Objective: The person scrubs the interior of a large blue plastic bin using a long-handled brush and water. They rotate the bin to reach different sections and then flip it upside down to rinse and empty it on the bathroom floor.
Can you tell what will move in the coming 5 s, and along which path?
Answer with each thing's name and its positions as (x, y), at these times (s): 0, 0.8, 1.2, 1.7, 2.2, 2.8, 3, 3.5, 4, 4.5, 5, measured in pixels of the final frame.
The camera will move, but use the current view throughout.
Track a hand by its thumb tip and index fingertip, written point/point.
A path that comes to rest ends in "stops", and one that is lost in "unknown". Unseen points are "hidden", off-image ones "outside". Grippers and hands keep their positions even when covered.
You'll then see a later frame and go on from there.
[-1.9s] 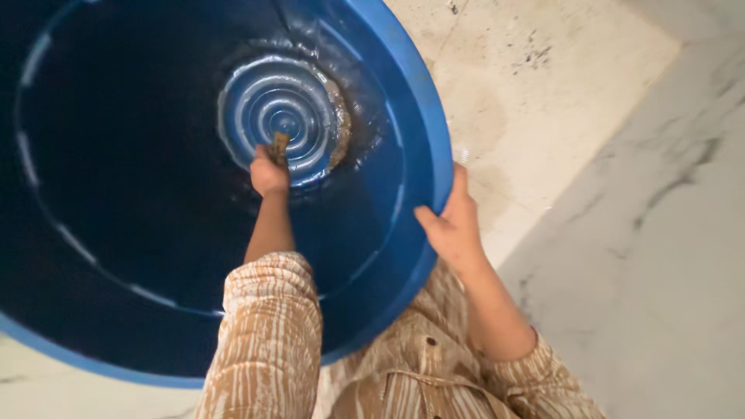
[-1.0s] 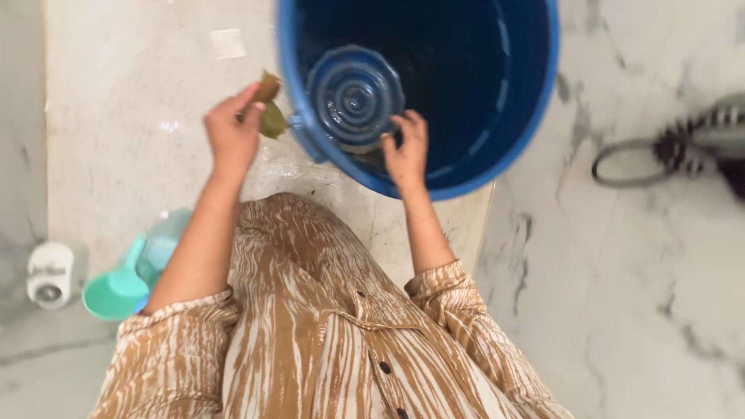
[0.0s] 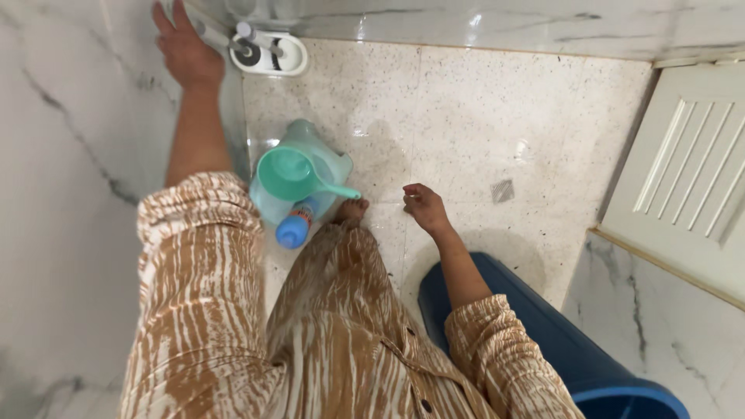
large blue plastic bin: (547, 343) (547, 343) (547, 343) (547, 343) (471, 200) (421, 104) (420, 114) (422, 112) (388, 126) (387, 129) (390, 148)
green-brown scrub pad: (414, 161) (383, 171) hidden hidden hidden hidden hidden hidden hidden hidden hidden
white long-handled brush with grey head: (218, 38) (96, 105) (156, 117) (403, 78) (448, 75) (343, 78) (384, 74) (340, 102) (395, 142) (396, 133) (398, 125)
left hand: (202, 52)/(174, 4) (183, 144)/(158, 136) (224, 180)/(200, 174) (351, 59)/(335, 14) unknown
right hand: (405, 198)/(405, 190) (339, 172)/(333, 174) (206, 152)/(202, 151) (444, 145)/(429, 123) (461, 122)/(467, 111) (347, 114)/(349, 108) (373, 100)/(371, 101) (371, 143)/(364, 130) (393, 177)/(405, 167) (389, 173)/(405, 154) (396, 167)/(408, 147)

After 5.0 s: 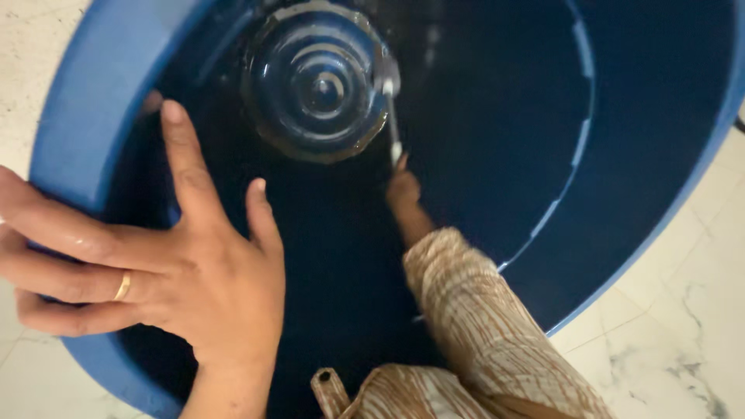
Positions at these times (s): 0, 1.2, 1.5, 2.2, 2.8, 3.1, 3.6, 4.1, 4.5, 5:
large blue plastic bin: (384, 180) (394, 161) (393, 143) (376, 143) (384, 161) (368, 167) (350, 197) (357, 176) (352, 164) (333, 159)
white long-handled brush with grey head: (393, 128) (386, 147) (354, 150) (358, 79) (351, 165) (354, 171) (363, 176) (342, 165) (308, 148) (280, 65)
left hand: (258, 215)/(182, 138) (243, 215)/(168, 137) (234, 208)/(168, 139) (236, 216)/(175, 157) (223, 206)/(163, 145) (213, 196)/(153, 138) (191, 200)/(128, 137) (191, 179)/(128, 111) (199, 179)/(141, 111) (221, 165)/(167, 103)
right hand: (394, 180)/(408, 153) (391, 194)/(399, 164) (366, 204)/(370, 171) (377, 130)/(377, 101) (379, 202)/(371, 177) (353, 208)/(354, 187) (382, 190)/(405, 182) (382, 181)/(365, 167) (352, 184)/(341, 165) (289, 112)/(286, 76)

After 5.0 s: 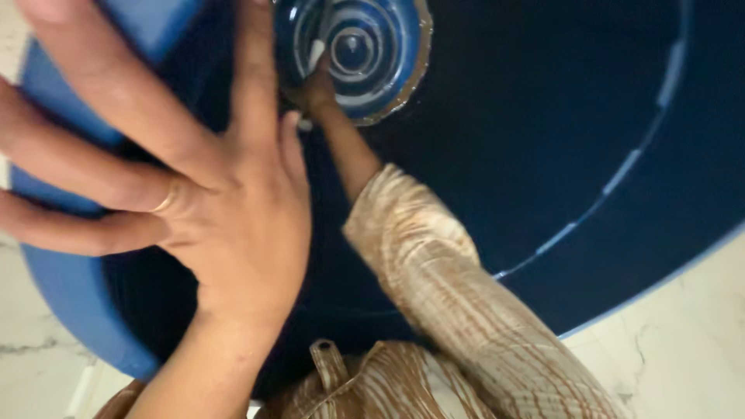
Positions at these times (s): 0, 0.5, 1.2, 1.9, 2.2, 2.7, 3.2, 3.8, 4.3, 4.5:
large blue plastic bin: (396, 157) (409, 169) (403, 158) (406, 165) (436, 170) (406, 155) (419, 162) (429, 182) (417, 177) (418, 166)
white long-handled brush with grey head: (319, 44) (379, 160) (335, 107) (420, 67) (326, 122) (413, 92) (394, 126) (383, 141) (351, 109) (384, 140)
left hand: (287, 138)/(249, 56) (271, 130)/(233, 34) (254, 129)/(202, 38) (264, 138)/(217, 50) (271, 166)/(234, 89) (281, 175)/(249, 89) (277, 147)/(235, 54) (265, 139)/(197, 41) (258, 135)/(173, 36) (260, 130)/(175, 39)
right hand: (316, 94)/(321, 57) (402, 170)/(414, 175) (359, 149)/(364, 132) (424, 110)/(430, 119) (353, 148)/(363, 142) (413, 134)/(427, 135) (408, 166)/(418, 169) (398, 175)/(410, 180) (370, 149)/(371, 151) (396, 171)/(409, 175)

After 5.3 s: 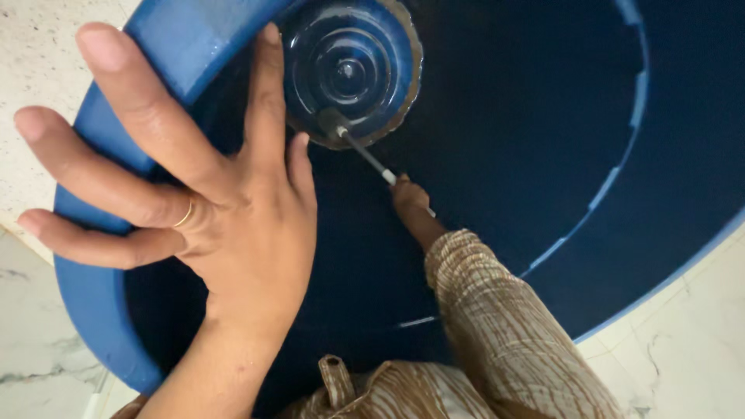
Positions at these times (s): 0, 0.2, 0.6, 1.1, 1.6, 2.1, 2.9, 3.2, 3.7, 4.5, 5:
large blue plastic bin: (407, 169) (408, 160) (395, 165) (398, 165) (395, 247) (320, 282) (319, 236) (348, 222) (344, 217) (306, 187) (303, 190)
white long-handled brush with grey head: (370, 159) (345, 125) (424, 87) (404, 123) (320, 174) (405, 182) (385, 156) (370, 186) (360, 189) (426, 194) (424, 195)
left hand: (256, 147)/(170, 74) (256, 144)/(174, 71) (257, 154)/(173, 85) (222, 169)/(125, 104) (192, 179)/(68, 133) (138, 166)/(124, 157) (190, 179)/(113, 147) (194, 181)/(131, 148) (202, 177)/(132, 134) (197, 159)/(111, 84) (190, 165)/(82, 71)
right hand: (391, 181)/(402, 183) (369, 154)/(380, 150) (434, 124)/(439, 137) (383, 148)/(390, 144) (353, 200)/(353, 191) (434, 182)/(435, 173) (392, 165)/(397, 165) (381, 209)/(383, 205) (372, 208)/(375, 200) (379, 202)/(379, 199) (367, 202)/(366, 199)

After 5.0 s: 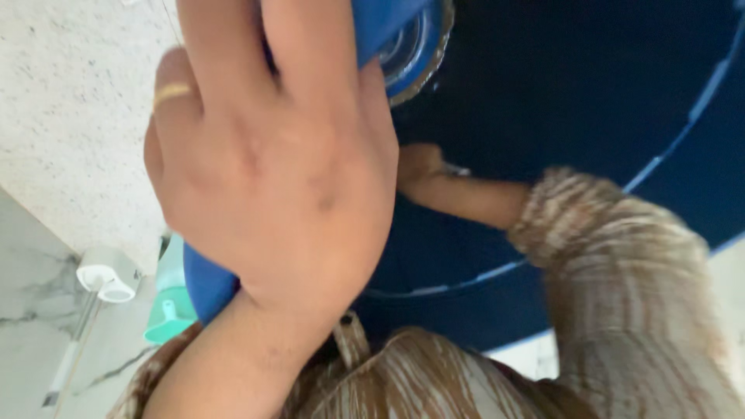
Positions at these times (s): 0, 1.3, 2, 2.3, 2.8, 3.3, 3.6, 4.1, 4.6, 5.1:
large blue plastic bin: (477, 151) (519, 153) (500, 149) (505, 141) (489, 145) (491, 138) (491, 139) (458, 106) (446, 22) (481, 80)
white long-handled brush with grey head: (456, 171) (399, 162) (395, 147) (354, 98) (385, 133) (371, 127) (355, 96) (322, 58) (393, 110) (411, 124)
left hand: (324, 110)/outside (376, 99)/(439, 28) (347, 73)/(396, 5) (393, 76)/(395, 13) (359, 73)/(366, 10) (416, 93)/(394, 17) (391, 107)/(390, 21) outside outside (235, 2)/outside
right hand: (397, 172)/(394, 169) (406, 168)/(397, 154) (419, 173)/(411, 157) (363, 117)/(365, 118) (407, 164)/(411, 165) (394, 159)/(390, 159) (373, 126)/(372, 128) (331, 91)/(331, 94) (396, 138)/(395, 126) (424, 151)/(419, 135)

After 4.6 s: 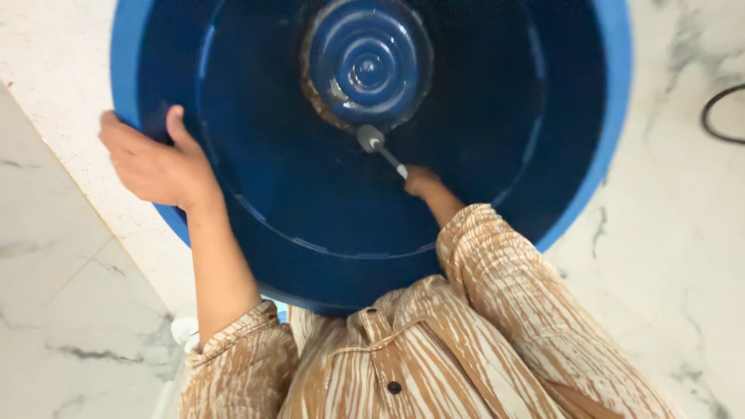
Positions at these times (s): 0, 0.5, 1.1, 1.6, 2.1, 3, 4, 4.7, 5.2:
large blue plastic bin: (370, 128) (414, 152) (428, 166) (395, 199) (377, 197) (378, 201) (386, 211) (380, 217) (378, 195)
white long-handled brush with grey head: (393, 162) (412, 166) (396, 148) (362, 147) (352, 143) (344, 160) (382, 250) (388, 256) (369, 159)
left hand: (178, 106)/(104, 112) (244, 212)/(220, 228) (283, 262)/(263, 271) (280, 250)/(269, 259) (259, 236)/(243, 242) (251, 230)/(235, 238) (251, 230)/(231, 235) (239, 224)/(219, 232) (244, 208)/(215, 217)
right hand: (407, 182)/(402, 171) (433, 180)/(424, 169) (407, 169)/(408, 159) (373, 167)/(374, 147) (368, 172)/(366, 145) (351, 190)/(349, 159) (416, 296)/(396, 249) (434, 295)/(404, 254) (380, 188)/(377, 156)

